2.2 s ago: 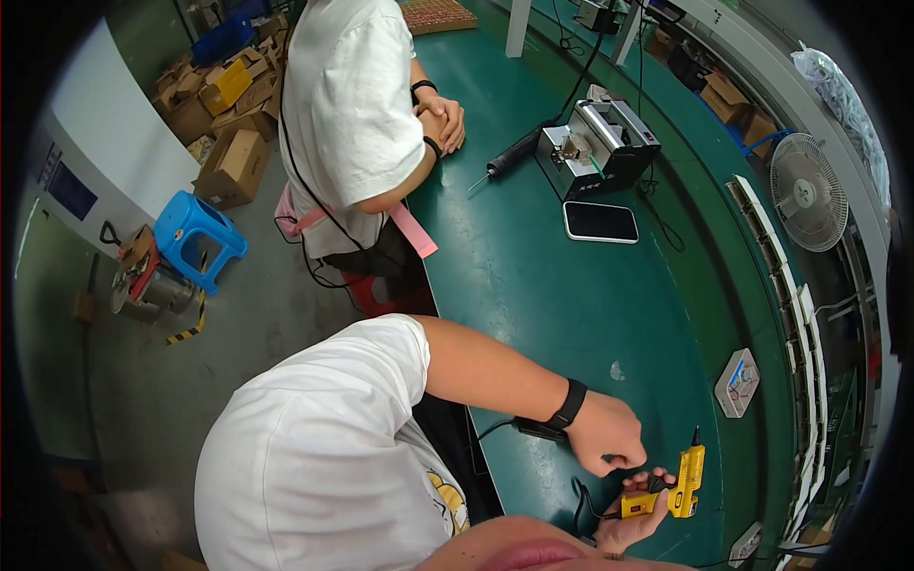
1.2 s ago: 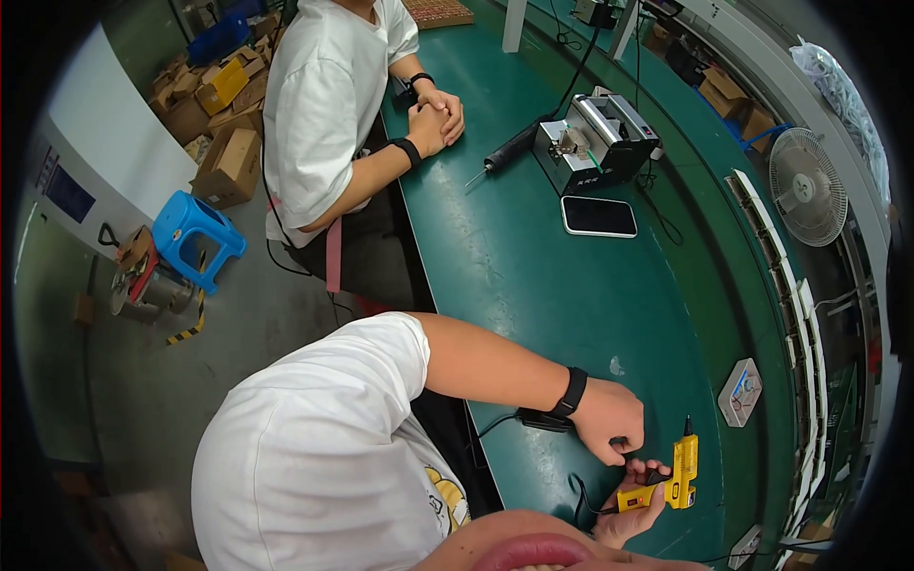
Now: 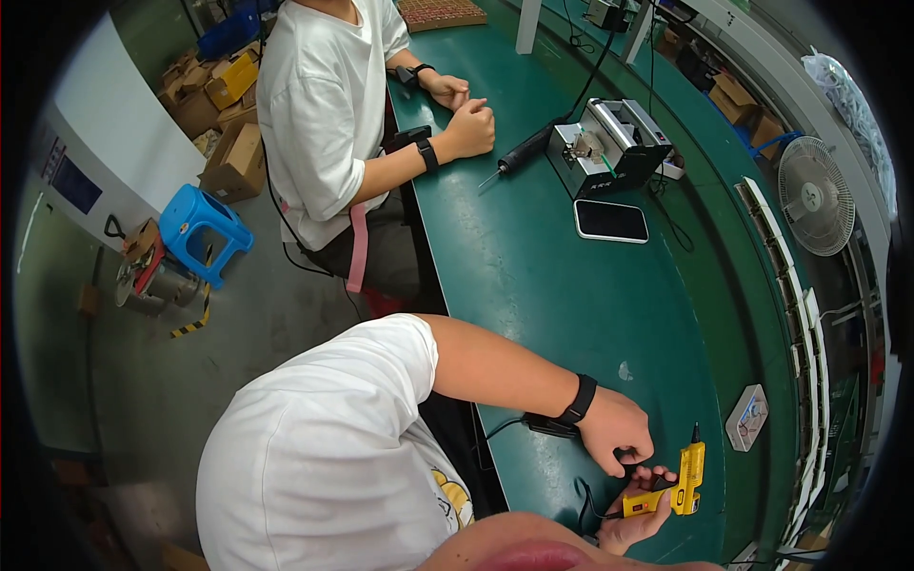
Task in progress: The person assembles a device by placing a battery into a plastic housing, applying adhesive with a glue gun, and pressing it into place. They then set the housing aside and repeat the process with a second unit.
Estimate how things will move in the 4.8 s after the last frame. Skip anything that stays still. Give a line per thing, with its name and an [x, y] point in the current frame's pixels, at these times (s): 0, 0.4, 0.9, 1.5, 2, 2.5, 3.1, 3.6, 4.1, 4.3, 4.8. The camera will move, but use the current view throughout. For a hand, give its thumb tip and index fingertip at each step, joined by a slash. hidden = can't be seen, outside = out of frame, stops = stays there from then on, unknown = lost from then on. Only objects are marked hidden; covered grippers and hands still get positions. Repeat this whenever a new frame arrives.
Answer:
left hand: [615, 474]/[615, 457] [610, 475]/[610, 457] [611, 474]/[614, 456] [607, 474]/[611, 457] [603, 473]/[610, 459] [618, 468]/[621, 451] [637, 467]/[635, 453] [644, 468]/[644, 454] [623, 469]/[622, 455] stops
right hand: [670, 493]/[668, 470] [666, 490]/[665, 468] [664, 491]/[664, 470] [663, 493]/[660, 470] [657, 494]/[656, 471] [671, 489]/[667, 464] [683, 491]/[678, 467] [690, 490]/[682, 468] [679, 494]/[675, 472] stops

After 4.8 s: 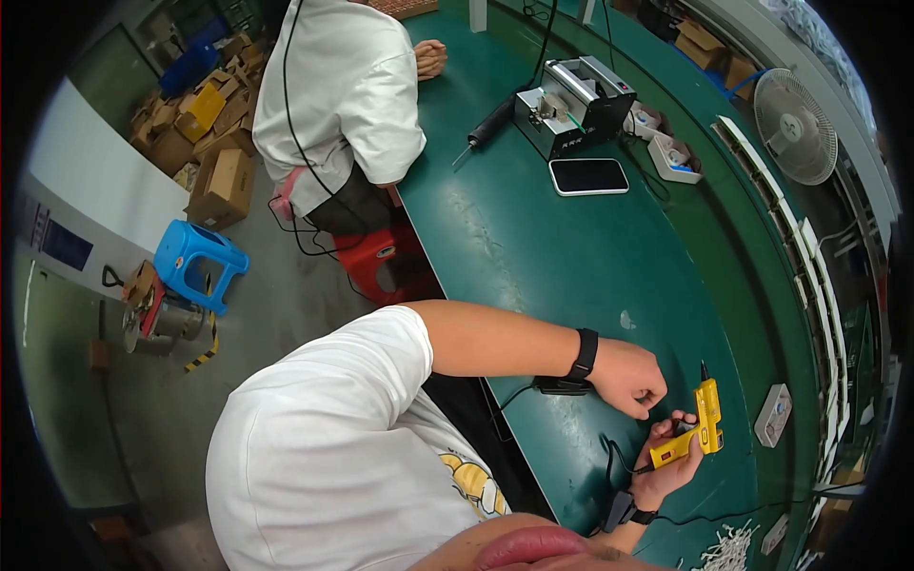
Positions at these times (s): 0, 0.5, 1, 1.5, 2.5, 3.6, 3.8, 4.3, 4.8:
yellow glue gun: [704, 425] [708, 424] [692, 407] [699, 419] [694, 414] [705, 415] [708, 416] [711, 428] [707, 451]
white plastic housing: [643, 121] [643, 121] [643, 121] [643, 121] hidden [547, 307] [556, 309] [555, 313] [554, 387]
white plastic housing: [674, 158] [674, 158] [674, 158] [674, 158] [695, 198] [613, 320] [618, 309] [607, 275] [607, 275]
blue cylindrical battery: hidden hidden hidden hidden hidden [571, 308] [580, 307] [569, 302] [574, 378]
blue cylindrical battery: [684, 157] [684, 157] [684, 157] [684, 157] [692, 201] [629, 322] [636, 310] [624, 266] [624, 266]
left hand: [639, 418]/[636, 405] [649, 417]/[644, 407] [642, 412]/[638, 402] [694, 245]/[689, 237] [685, 165]/[695, 167] [587, 298]/[591, 298] [586, 297]/[590, 297] [518, 348]/[541, 283] [524, 391]/[567, 353]
right hand: [700, 434]/[691, 415] [703, 425]/[696, 408] [695, 424]/[687, 403] [692, 428]/[691, 410] [682, 419]/[682, 405] [703, 418]/[697, 402] [707, 417]/[700, 400] [696, 431]/[697, 410] [675, 451]/[682, 431]

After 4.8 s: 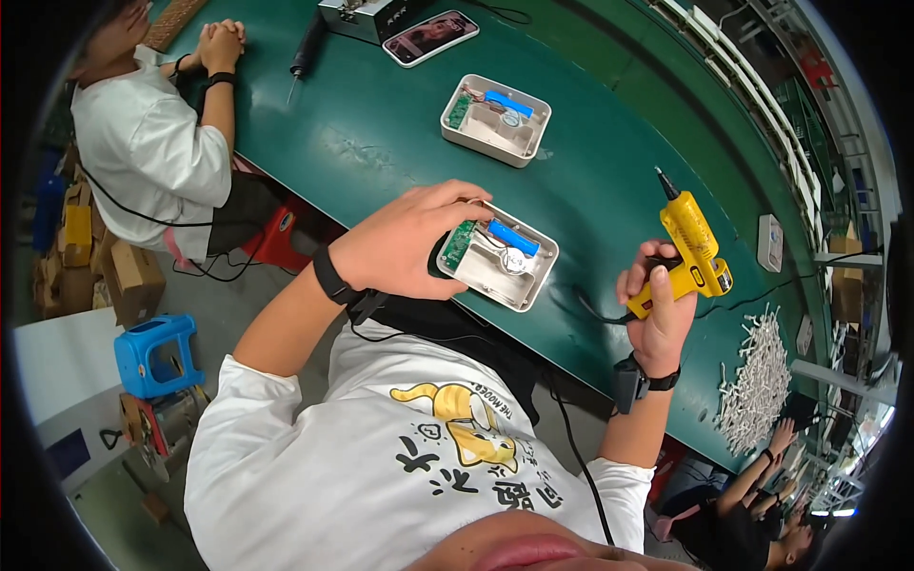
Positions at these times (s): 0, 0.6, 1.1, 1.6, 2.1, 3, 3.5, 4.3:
yellow glue gun: [693, 254] [641, 267] [556, 259] [562, 257] [595, 279] [596, 275] [593, 291] [545, 258]
blue cylindrical battery: [513, 237] [508, 237] [497, 214] [495, 205] [515, 212] [521, 224] [518, 219] [505, 226]
left hand: [470, 276]/[492, 216] [484, 237]/[470, 225] [478, 226]/[461, 218] [481, 228]/[464, 222] [489, 232]/[478, 222] [486, 222]/[493, 209] [478, 224]/[496, 209] [468, 241]/[498, 205]
right hand: [659, 267]/[655, 243] [621, 298]/[614, 268] [533, 284]/[539, 275] [533, 286]/[542, 288] [565, 294]/[574, 300] [564, 292]/[576, 292] [558, 311]/[574, 316] [522, 290]/[536, 275]

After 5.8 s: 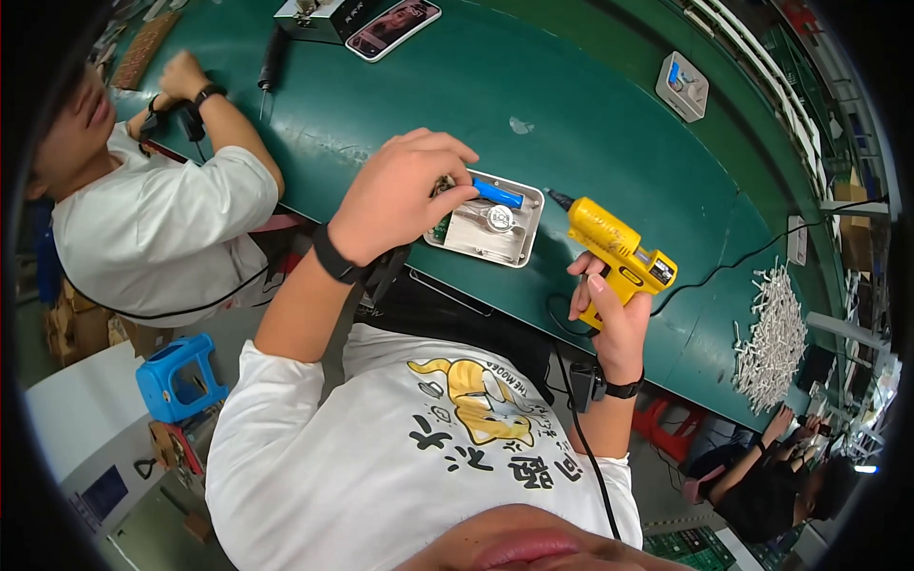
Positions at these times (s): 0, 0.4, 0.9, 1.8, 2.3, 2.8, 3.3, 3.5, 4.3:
yellow glue gun: [621, 253] [538, 211] [587, 232] [598, 235] [591, 227] [588, 242] [554, 228] [543, 224] [646, 249]
white plastic housing: [486, 218] [486, 218] [486, 218] [486, 218] [489, 219] [490, 218] [491, 220] [492, 221] [493, 182]
blue cylindrical battery: [496, 193] [476, 141] [492, 164] [496, 191] [500, 195] [500, 193] [491, 192] [485, 192] [491, 159]
left hand: [468, 189]/[458, 180] [456, 173]/[447, 170] [466, 186]/[457, 183] [474, 195]/[465, 192] [469, 186]/[462, 183] [473, 190]/[486, 177] [459, 197]/[483, 177] [455, 198]/[483, 177] [468, 218]/[470, 138]
right hand: [591, 275]/[590, 261] [513, 241]/[527, 234] [556, 253]/[568, 257] [570, 257]/[572, 256] [563, 245]/[568, 245] [558, 263]/[568, 264] [528, 254]/[543, 251] [517, 251]/[528, 244] [616, 270]/[610, 259]

